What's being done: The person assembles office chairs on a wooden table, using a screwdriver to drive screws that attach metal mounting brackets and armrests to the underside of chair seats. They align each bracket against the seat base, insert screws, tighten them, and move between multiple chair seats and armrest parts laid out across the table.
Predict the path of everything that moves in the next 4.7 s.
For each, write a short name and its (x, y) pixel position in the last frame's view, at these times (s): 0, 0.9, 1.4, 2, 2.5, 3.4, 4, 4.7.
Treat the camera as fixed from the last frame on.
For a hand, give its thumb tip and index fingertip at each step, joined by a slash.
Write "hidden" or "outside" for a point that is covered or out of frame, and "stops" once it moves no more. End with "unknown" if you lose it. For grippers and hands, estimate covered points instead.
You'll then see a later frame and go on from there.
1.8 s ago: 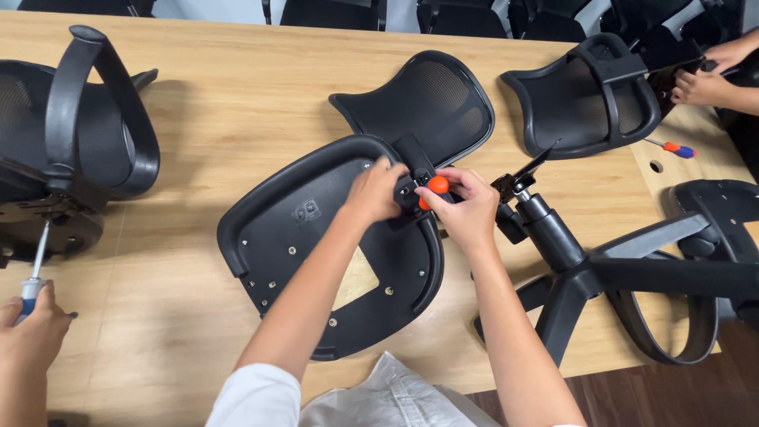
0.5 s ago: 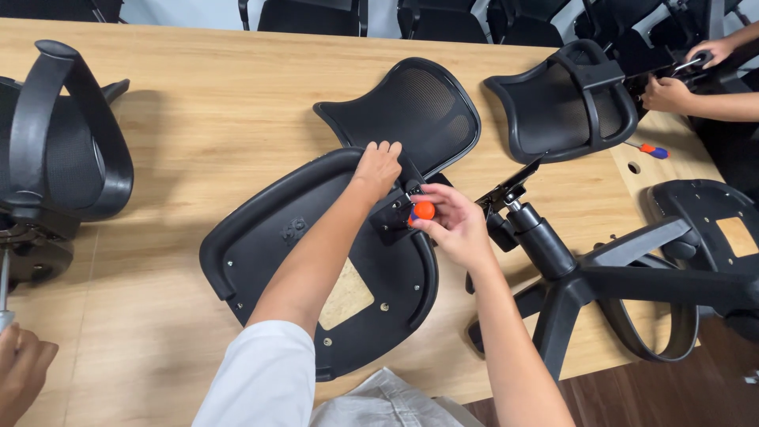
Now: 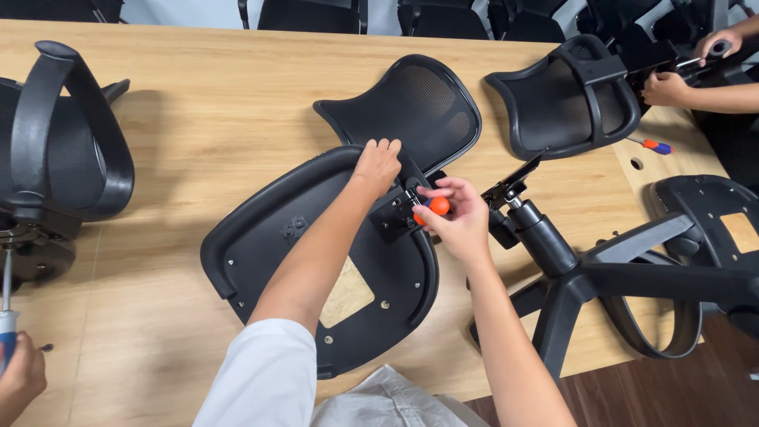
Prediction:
right hand: (419, 207)/(435, 183) (423, 201)/(439, 178) (417, 200)/(435, 185) (414, 200)/(420, 179) (410, 205)/(417, 172) (411, 198)/(428, 186) (412, 194)/(437, 182) (419, 205)/(426, 170)

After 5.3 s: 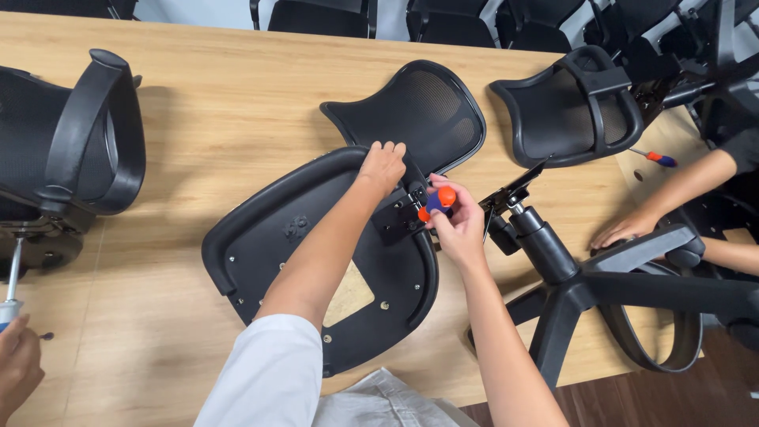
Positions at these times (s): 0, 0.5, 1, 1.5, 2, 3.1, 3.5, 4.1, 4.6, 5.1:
right hand: (432, 209)/(435, 185) (409, 210)/(421, 190) (419, 205)/(431, 182) (435, 202)/(437, 172) (430, 201)/(440, 194) (412, 215)/(420, 204) (415, 220)/(409, 201) (415, 206)/(421, 192) (413, 205)/(416, 182) (411, 205)/(427, 187)

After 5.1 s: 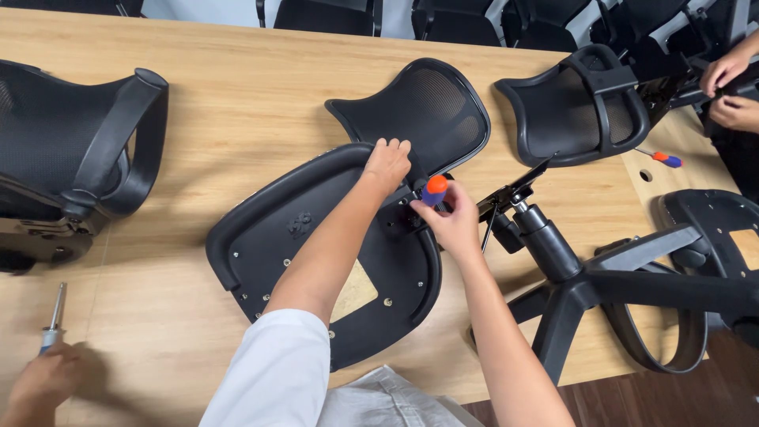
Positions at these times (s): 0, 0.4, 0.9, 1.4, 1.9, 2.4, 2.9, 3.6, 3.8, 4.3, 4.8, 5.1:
orange and blue screwdriver: (431, 197) (441, 194) (429, 229) (423, 227) (417, 227) (436, 218) (446, 221) (443, 296) (439, 310) (433, 333) (419, 340) (421, 342)
left hand: (392, 178)/(393, 170) (392, 179)/(394, 171) (390, 177)/(393, 169) (391, 181)/(393, 170) (391, 177)/(393, 169) (391, 180)/(393, 169) (391, 185)/(393, 174) (385, 185)/(389, 172) (380, 181)/(384, 168) (374, 172)/(380, 161) stops
right hand: (415, 204)/(430, 186) (438, 201)/(439, 175) (410, 230)/(422, 215) (409, 232)/(419, 220) (407, 230)/(413, 218) (421, 223)/(416, 220) (426, 213)/(424, 213) (425, 277)/(437, 285) (424, 288)/(434, 296) (424, 326)/(429, 324) (410, 334)/(415, 324) (414, 341)/(415, 327)

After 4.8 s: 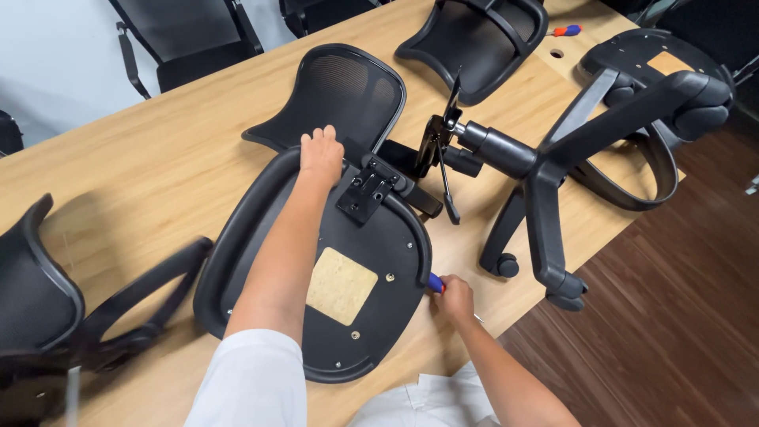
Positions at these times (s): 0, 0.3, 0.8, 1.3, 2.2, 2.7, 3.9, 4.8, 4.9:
orange and blue screwdriver: (446, 292) (449, 292) (451, 307) (443, 301) (446, 292) stops
black loop armrest with metal bracket: (390, 177) (390, 177) (390, 177) (390, 177) (388, 175) (396, 173) (336, 77) (324, 89) (324, 89)
left hand: (331, 166)/(331, 156) (331, 168)/(331, 156) (330, 168)/(330, 158) (333, 167)/(332, 156) (336, 173)/(332, 162) (329, 173)/(328, 164) (327, 180)/(326, 168) (320, 181)/(319, 171) (320, 180)/(317, 169)
right hand: (437, 291)/(437, 280) (443, 295)/(438, 283) (439, 308)/(438, 293) (428, 307)/(426, 288) (401, 198)/(408, 180) (397, 147)/(408, 133) (388, 109)/(371, 108) (357, 146)/(355, 161) (352, 146)/(352, 161)

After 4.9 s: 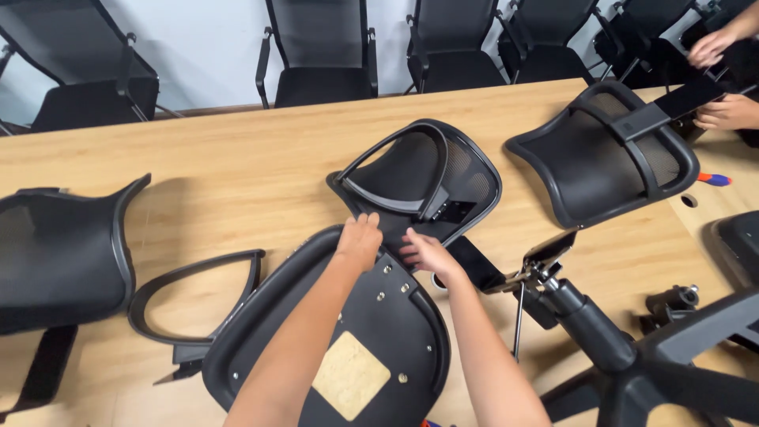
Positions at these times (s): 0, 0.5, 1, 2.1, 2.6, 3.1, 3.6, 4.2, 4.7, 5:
black chair seat: (327, 343) (323, 339) (325, 347) (324, 335) (321, 323) (329, 321) (340, 290) (358, 188) (377, 143) (388, 125)
left hand: (366, 255)/(368, 242) (364, 242)/(366, 231) (361, 271)/(357, 250) (321, 354)/(325, 354) (271, 403)/(282, 418) (268, 411)/(284, 387) (232, 400)/(247, 354) (275, 258)/(290, 228) (285, 177)/(312, 195) (365, 201)/(372, 221)
right hand: (412, 230)/(406, 239) (402, 295)/(416, 281) (396, 300)/(411, 286) (393, 301)/(410, 289) (391, 311)/(408, 287) (422, 301)/(427, 287) (463, 262)/(454, 252) (447, 187)/(421, 180) (440, 171)/(428, 165) (446, 149)/(435, 145)

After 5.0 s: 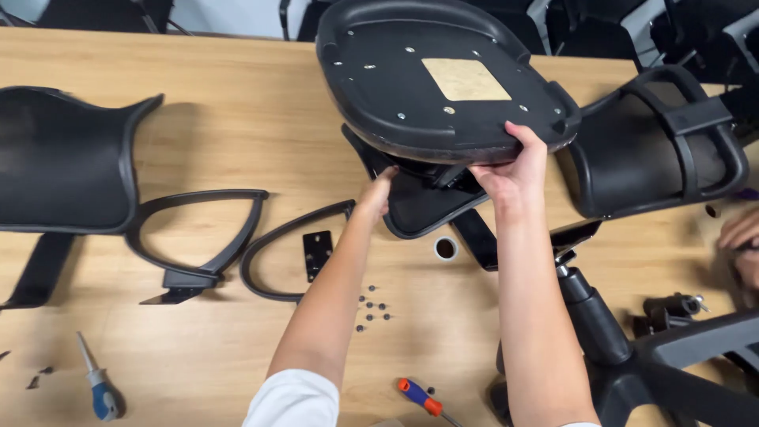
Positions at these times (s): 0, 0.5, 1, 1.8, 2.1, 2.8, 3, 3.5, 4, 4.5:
black chair seat: (447, 81) (443, 73) (444, 77) (442, 104) (442, 116) (427, 116) (417, 111) (404, 102) (359, 103) (347, 107)
black loop armrest with metal bracket: (441, 176) (441, 171) (444, 173) (324, 237) (271, 286) (223, 356) (216, 382) (201, 371) (227, 255) (258, 218)
left hand: (393, 165)/(395, 188) (400, 159)/(409, 180) (402, 163)/(403, 169) (316, 251)/(322, 272) (267, 279)/(272, 298) (262, 277)/(271, 300) (267, 276)/(278, 301) (266, 267)/(279, 296) (269, 236)/(284, 265) (284, 231)/(294, 258)
right hand: (510, 122)/(494, 115) (505, 118)/(490, 115) (503, 122)/(488, 118) (488, 129)/(472, 121) (480, 144)/(466, 135) (486, 147)/(487, 160) (475, 146)/(481, 157) (435, 123)/(432, 129) (394, 124)/(393, 135) (398, 127)/(392, 145)

